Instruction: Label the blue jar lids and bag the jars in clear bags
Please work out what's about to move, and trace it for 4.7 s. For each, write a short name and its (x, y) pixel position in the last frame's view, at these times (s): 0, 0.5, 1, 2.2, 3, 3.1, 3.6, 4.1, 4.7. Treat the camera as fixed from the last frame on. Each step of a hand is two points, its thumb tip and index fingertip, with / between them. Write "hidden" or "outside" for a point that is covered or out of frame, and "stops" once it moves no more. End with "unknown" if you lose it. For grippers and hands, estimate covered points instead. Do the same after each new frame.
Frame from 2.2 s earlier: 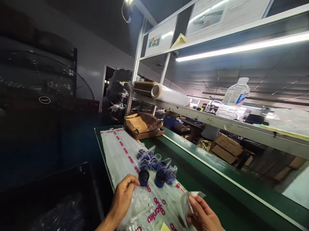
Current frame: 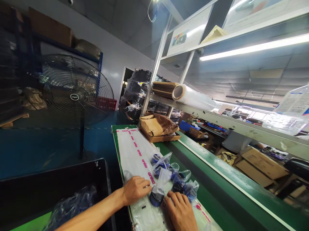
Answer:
blue jar: (156, 196) (156, 201) (156, 202) (155, 203) (158, 194) stops
blue jar: (178, 189) (178, 189) (178, 189) (178, 189) (176, 195) (177, 195) (182, 194) stops
clear plastic bag: (161, 183) (162, 189) (163, 193) (160, 194) (159, 189) (159, 189) hidden hidden hidden
clear plastic bag: hidden hidden hidden hidden (139, 191) (141, 195) (152, 213) (160, 204) (165, 199)
left hand: (150, 189)/(150, 190) (149, 192)/(150, 194) (149, 193)/(148, 195) (145, 197)/(145, 201) (151, 164)/(153, 172) (151, 165)/(154, 172) (166, 188)/(164, 183) (163, 179)/(166, 190) (162, 194)/(168, 183)
right hand: (171, 203)/(163, 198) (172, 204)/(165, 203) (169, 212)/(163, 208) (167, 214)/(161, 214) (174, 181)/(174, 185) (169, 185)/(169, 197) (169, 193)/(163, 195) (157, 205)/(155, 214) (167, 193)/(163, 201)

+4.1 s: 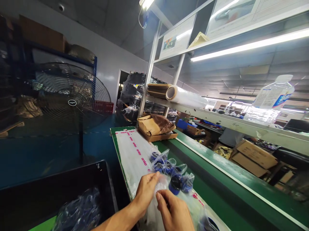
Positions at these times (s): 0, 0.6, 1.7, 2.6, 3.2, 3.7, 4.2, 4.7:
clear plastic bag: (158, 192) (163, 188) (158, 190) (176, 172) (179, 171) (179, 170) (179, 175) (180, 178)
left hand: (160, 171)/(164, 181) (159, 183)/(165, 175) (146, 166)/(147, 174) (171, 172)/(170, 175) (171, 176)/(171, 175) (174, 178)/(172, 172) (172, 178)/(169, 176) (167, 182)/(168, 183)
right hand: (156, 194)/(155, 202) (163, 182)/(161, 190) (173, 185)/(170, 190) (184, 175)/(185, 181) (185, 181)/(182, 179) (181, 178)/(180, 175) (187, 184)/(185, 186) (187, 191)/(184, 191)

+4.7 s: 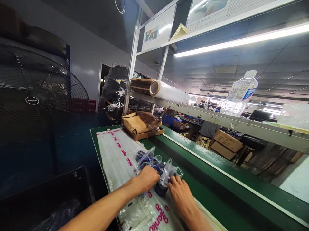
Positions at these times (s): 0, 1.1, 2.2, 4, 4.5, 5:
blue jar: (161, 188) (161, 190) (160, 184) (164, 180) stops
crumpled clear plastic bag: hidden hidden hidden (190, 224) outside outside
right hand: (173, 188)/(170, 188) (172, 198)/(168, 194) (164, 193)/(166, 196) outside outside outside

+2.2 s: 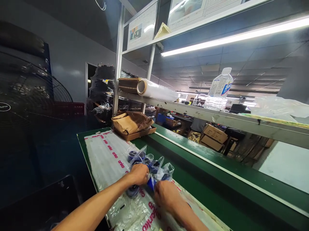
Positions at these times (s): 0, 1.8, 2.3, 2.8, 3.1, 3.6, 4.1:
crumpled clear plastic bag: hidden (180, 218) outside outside outside outside outside
right hand: (157, 191)/(159, 194) outside/(190, 228) outside outside outside outside unknown

